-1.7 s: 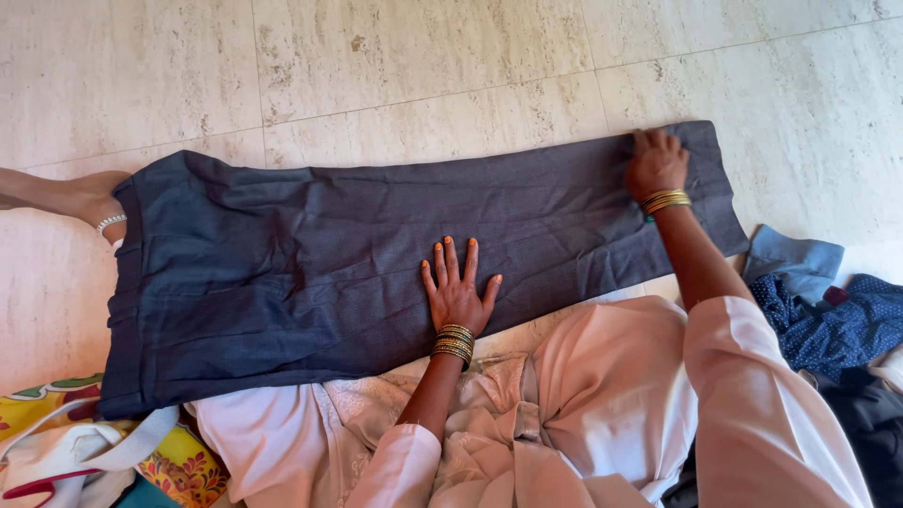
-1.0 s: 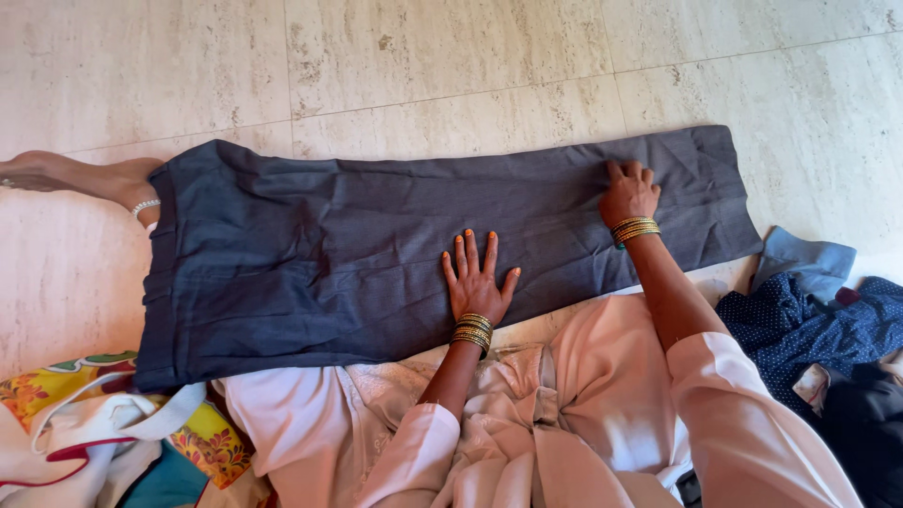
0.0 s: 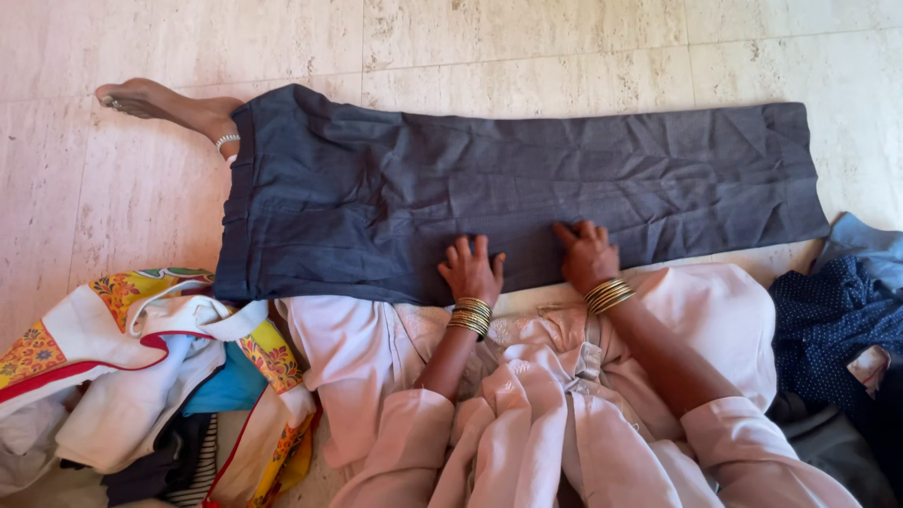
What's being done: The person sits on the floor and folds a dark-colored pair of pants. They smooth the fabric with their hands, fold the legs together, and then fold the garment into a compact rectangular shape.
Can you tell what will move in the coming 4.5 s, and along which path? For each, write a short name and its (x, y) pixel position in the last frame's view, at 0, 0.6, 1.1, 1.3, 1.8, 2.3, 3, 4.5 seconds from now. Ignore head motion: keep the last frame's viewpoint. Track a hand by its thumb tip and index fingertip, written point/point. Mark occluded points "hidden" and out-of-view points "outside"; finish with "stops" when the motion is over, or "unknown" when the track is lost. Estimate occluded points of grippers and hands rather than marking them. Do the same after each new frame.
dark navy pants: (487, 202) (488, 187) (488, 191) (497, 187) (483, 190) (459, 203) (455, 210) (488, 194)
left hand: (497, 255)/(479, 239) (493, 271)/(480, 259) (494, 288)/(489, 268) (471, 283)/(466, 269) (469, 287)/(466, 283) (515, 249)/(482, 213) (512, 253)/(478, 218) (521, 229)/(497, 195)
right hand: (572, 256)/(558, 225) (565, 264)/(562, 249) (559, 265)/(554, 265) (596, 256)/(592, 256) (601, 247)/(599, 247) (638, 227)/(636, 228) (684, 213)/(679, 212) (540, 197)/(567, 152)

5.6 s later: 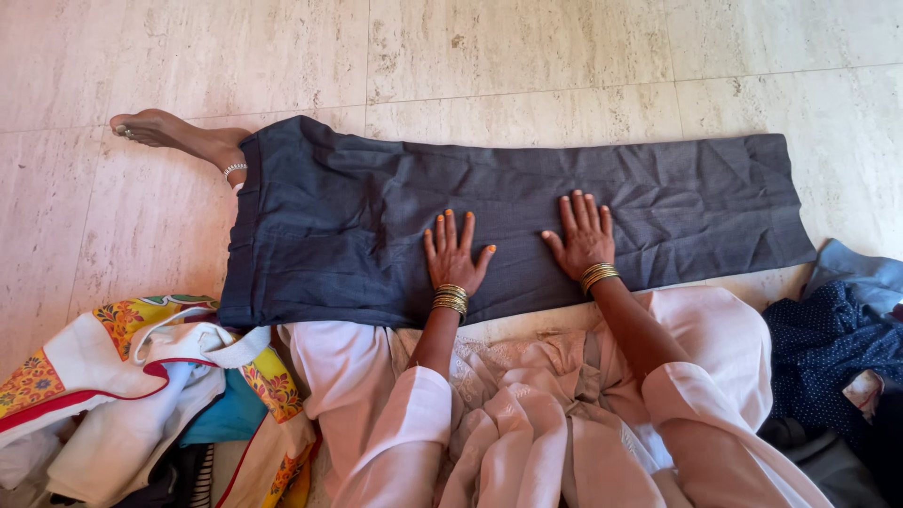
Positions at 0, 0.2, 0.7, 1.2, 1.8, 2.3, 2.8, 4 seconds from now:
dark navy pants: (494, 226) (478, 226) (477, 226) (476, 227) (439, 222) (427, 237) (430, 240) (418, 241)
left hand: (489, 243)/(464, 210) (453, 231)/(419, 206) (520, 249)/(497, 212) (528, 248)/(503, 213) (543, 205)/(550, 209) (565, 225)/(547, 202) (587, 257)/(567, 217) (587, 261)/(568, 221)
right hand: (545, 228)/(568, 193) (592, 198)/(634, 174) (638, 188)/(678, 166) (748, 209)/(783, 214) (642, 187)/(655, 180) (595, 221)/(618, 191) (580, 205)/(606, 171) (616, 210)/(645, 167)

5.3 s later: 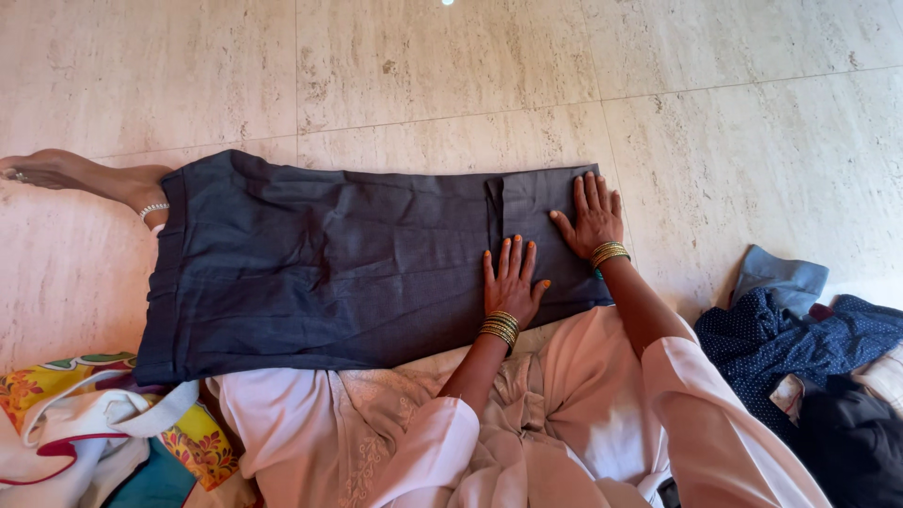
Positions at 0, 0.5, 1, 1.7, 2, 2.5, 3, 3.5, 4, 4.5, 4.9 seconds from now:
dark navy pants: (367, 268) (365, 257) (327, 270) (333, 263) (333, 275) (335, 266) (334, 266) (334, 273) (339, 267) (367, 271) (369, 259)
left hand: (548, 279)/(531, 240) (557, 280)/(533, 244) (416, 245)/(433, 239) (457, 282)/(436, 258) (480, 295)/(459, 261) (481, 308)/(461, 270) (495, 311)/(471, 276) (487, 289)/(467, 254) (494, 296)/(467, 262) (507, 279)/(507, 267) (456, 273)/(443, 254)
right hand: (552, 212)/(581, 175) (587, 233)/(608, 220) (507, 244)/(519, 224) (518, 271)/(541, 243) (473, 266)/(493, 230) (475, 273)/(499, 241) (464, 244)/(480, 206) (500, 249)/(522, 212) (498, 278)/(531, 257) (510, 273)/(536, 250) (462, 310)/(480, 273)

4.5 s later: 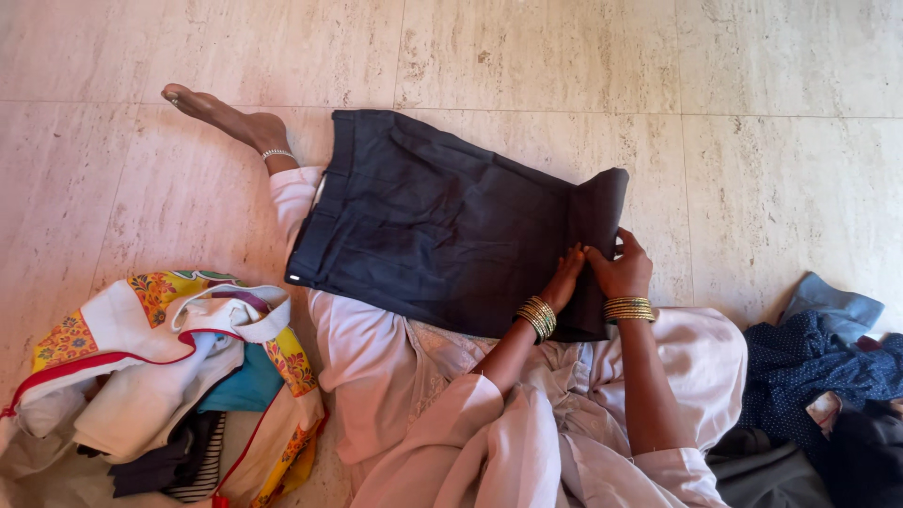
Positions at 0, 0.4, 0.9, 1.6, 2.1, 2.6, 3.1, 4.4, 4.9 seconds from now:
dark navy pants: (451, 229) (453, 219) (455, 219) (455, 220) (459, 216) (466, 218) (518, 231) stops
left hand: (578, 253)/(576, 246) (527, 245)/(516, 228) (529, 265)/(518, 234) (556, 284)/(541, 245) (556, 289)/(534, 253) (562, 280)/(537, 253) (511, 248)/(523, 256) (564, 322)/(540, 268) (568, 318)/(541, 265)
right hand: (586, 245)/(613, 228) (534, 274)/(556, 243) (531, 277)/(544, 246) (567, 236)/(600, 213) (550, 237)/(580, 213) (574, 261)/(582, 255) (570, 238)/(587, 220) (587, 233)/(635, 217) (579, 267)/(611, 259)

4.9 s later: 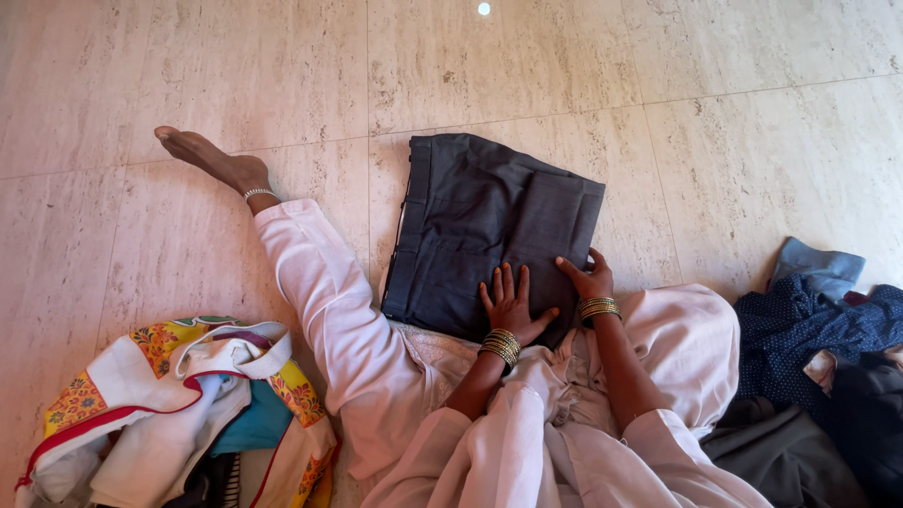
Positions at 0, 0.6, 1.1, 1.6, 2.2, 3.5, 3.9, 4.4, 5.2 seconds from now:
dark navy pants: (490, 236) (517, 242) (516, 244) (506, 234) (513, 251) (509, 231) (513, 262) stops
left hand: (555, 313)/(522, 265) (502, 269)/(522, 268) (508, 275)/(495, 250) (486, 281)/(462, 250) (492, 289)/(475, 257) (489, 247)/(468, 218) (493, 285)/(476, 253) (470, 259)/(440, 236) (477, 259)/(452, 235)
right hand: (559, 262)/(590, 250) (539, 244)/(547, 220) (555, 254)/(569, 236) (508, 284)/(535, 246) (500, 272)/(506, 234) (520, 237)/(534, 203) (514, 289)/(532, 254) (532, 246)/(551, 213) (521, 253)/(546, 219)

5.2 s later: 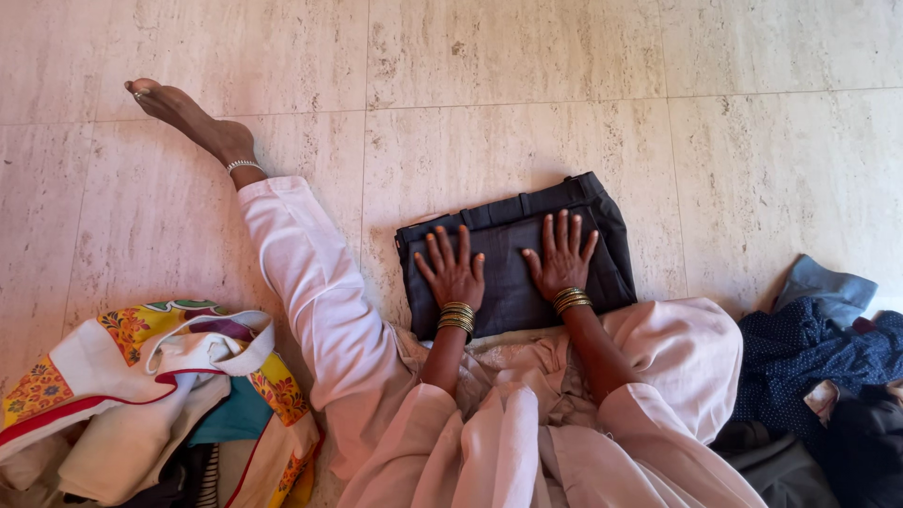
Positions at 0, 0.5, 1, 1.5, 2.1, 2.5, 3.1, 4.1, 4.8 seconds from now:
dark navy pants: (516, 260) (506, 261) (504, 229) (506, 260) (503, 257) (506, 259) (529, 216) (497, 234) (509, 261)
left hand: (478, 252)/(455, 225) (438, 249)/(420, 247) (390, 267)/(401, 241) (491, 244)/(482, 215) (451, 240)/(420, 215) (506, 252)/(494, 222) (498, 252)/(504, 208) (516, 273)/(499, 233) (504, 270)/(473, 229)
right hand: (525, 249)/(554, 215) (564, 248)/(601, 227) (620, 235)/(603, 232) (504, 250)/(519, 215) (588, 231)/(620, 212) (506, 248)/(519, 212) (565, 236)/(585, 210) (514, 228)/(540, 192) (520, 249)/(541, 212)

